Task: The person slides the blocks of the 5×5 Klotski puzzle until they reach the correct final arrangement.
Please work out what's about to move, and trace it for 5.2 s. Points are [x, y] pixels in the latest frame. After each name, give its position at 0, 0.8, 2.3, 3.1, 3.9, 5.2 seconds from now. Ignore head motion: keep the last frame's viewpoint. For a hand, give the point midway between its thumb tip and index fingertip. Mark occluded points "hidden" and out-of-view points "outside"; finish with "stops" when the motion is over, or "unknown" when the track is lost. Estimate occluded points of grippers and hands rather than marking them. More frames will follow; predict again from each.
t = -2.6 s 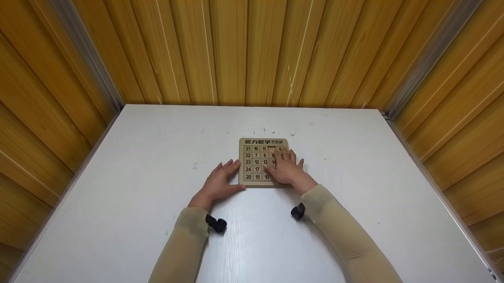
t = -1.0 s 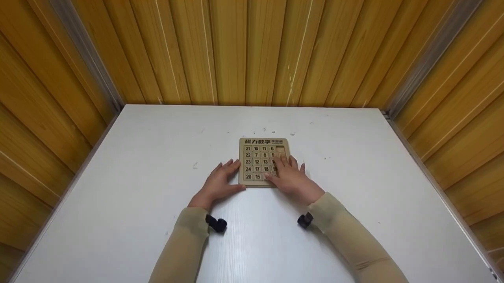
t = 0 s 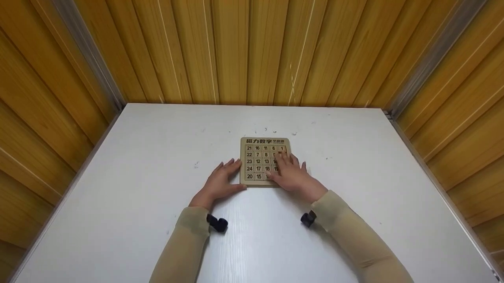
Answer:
right hand: [276, 165] [278, 169] [278, 174] [280, 189] unknown

